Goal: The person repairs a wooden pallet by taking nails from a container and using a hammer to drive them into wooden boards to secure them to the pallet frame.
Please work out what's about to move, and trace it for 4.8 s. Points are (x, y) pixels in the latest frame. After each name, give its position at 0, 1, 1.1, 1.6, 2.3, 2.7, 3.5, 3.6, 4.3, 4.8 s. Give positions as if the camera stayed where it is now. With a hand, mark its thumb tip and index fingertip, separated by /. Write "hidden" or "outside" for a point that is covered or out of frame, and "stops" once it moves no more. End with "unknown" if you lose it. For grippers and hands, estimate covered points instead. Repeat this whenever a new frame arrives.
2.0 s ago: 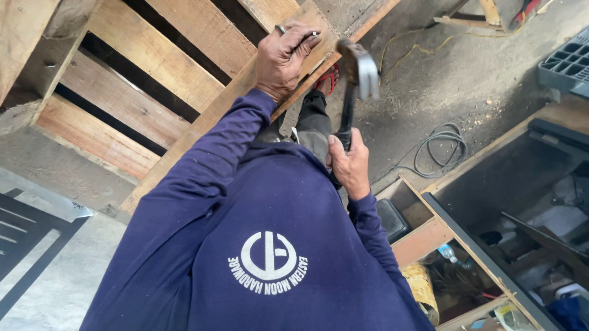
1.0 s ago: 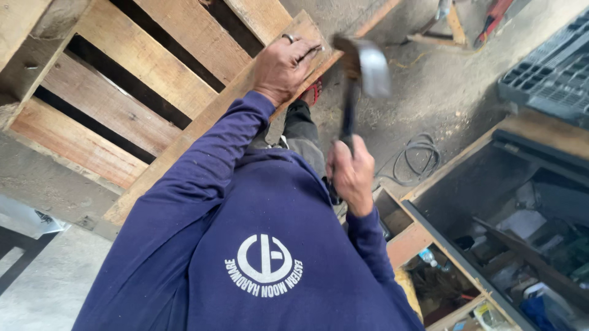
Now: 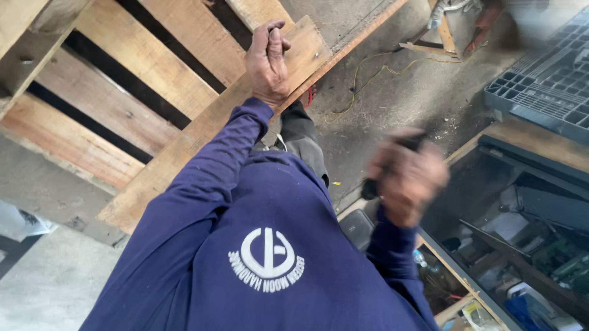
claw hammer with black handle: (451, 97) (344, 83) (358, 79) (381, 69) (343, 93) (356, 84) (537, 119) (367, 77) (269, 154) (218, 217)
handful of nails: hidden (283, 40) (285, 33) (309, 43) (254, 59) (251, 60) (247, 62) (246, 63) (192, 176) (139, 271)
left hand: (277, 34)/(283, 26) (295, 44)/(290, 31) (300, 42)/(292, 28) (316, 48)/(312, 39) (254, 50)/(257, 41) (254, 52)/(254, 44) (249, 56)/(250, 46) (247, 57)/(249, 47) (172, 172)/(169, 171) (120, 271)/(128, 268)
right hand: (399, 167)/(396, 151) (345, 131)/(347, 138) (352, 127)/(354, 132) (371, 121)/(369, 122) (364, 125)/(366, 128) (378, 113)/(373, 127) (433, 128)/(406, 116) (374, 112)/(372, 113) (289, 192)/(294, 188) (239, 251)/(247, 247)

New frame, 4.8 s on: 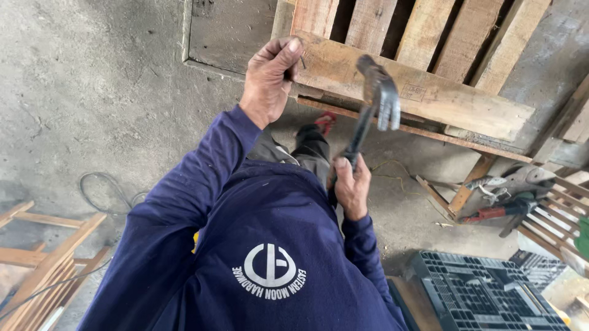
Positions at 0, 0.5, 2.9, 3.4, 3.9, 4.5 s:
claw hammer with black handle: (368, 115) (359, 115) (323, 125) (323, 125) (439, 140) (385, 74)
handful of nails: (296, 64) (284, 49) hidden hidden (292, 41) (287, 41)
left hand: (292, 42)/(292, 50) (298, 45)/(295, 43) (302, 51)/(304, 42) unknown
right hand: (340, 155)/(337, 160) (332, 155)/(332, 159) (308, 160)/(309, 163) (311, 158)/(313, 160) (373, 169)/(362, 162) (387, 109)/(378, 122)

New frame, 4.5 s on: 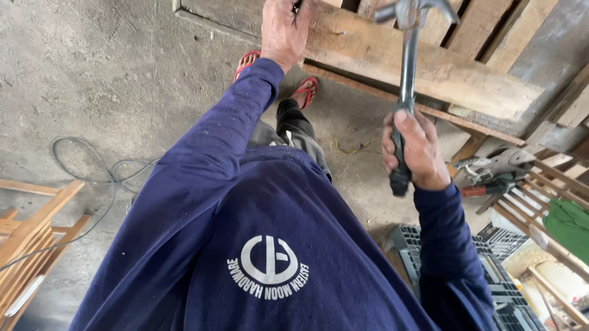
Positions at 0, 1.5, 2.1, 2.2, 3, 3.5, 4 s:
claw hammer with black handle: (408, 69) (548, 259) (344, 97) (365, 83) (370, 99) (354, 110) (352, 108)
handful of nails: (296, 7) hidden hidden hidden (298, 59) (319, 67) (338, 40)
left hand: outside outside/(283, 1) outside/(277, 2) outside/(276, 4) (285, 36)/(298, 32) (327, 37)/(325, 45) (342, 40)/(341, 35)
right hand: (404, 109)/(390, 120) (412, 155)/(403, 128) (346, 129)/(344, 131) (348, 130)/(345, 134) (343, 134)/(342, 139) (327, 140)/(319, 148) (326, 136)/(318, 143)

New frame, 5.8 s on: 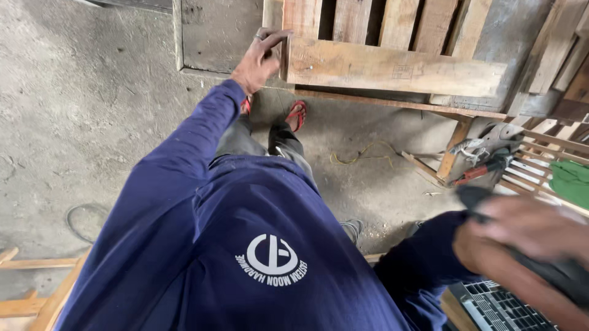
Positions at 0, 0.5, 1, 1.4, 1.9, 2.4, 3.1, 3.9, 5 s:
claw hammer with black handle: (552, 271) (548, 231) (503, 186) (321, 128) (337, 113) (346, 122) (453, 142) (400, 218) (379, 152)
wooden pallet: (396, 39) (396, 39) (396, 39) (396, 39) (396, 39) (396, 39) (418, 64) (393, 100) (362, 96)
handful of nails: hidden hidden hidden (216, 83) (256, 58) (305, 35) hidden hidden (380, 112)
left hand: (283, 68)/(291, 39) (283, 93)/(286, 40) (285, 91)/(289, 40) (216, 84)/(218, 73) (252, 49)/(254, 39) (319, 38)/(313, 31) (359, 54)/(352, 51) (355, 114)/(353, 106) (377, 116)/(381, 112)
right hand: (460, 208)/(438, 191) (481, 210)/(461, 182) (440, 193)/(411, 169) (317, 161)/(318, 165) (335, 143)/(331, 143) (349, 141)/(348, 142) (397, 152)/(403, 148) (365, 219)/(366, 219) (364, 172)/(360, 174)

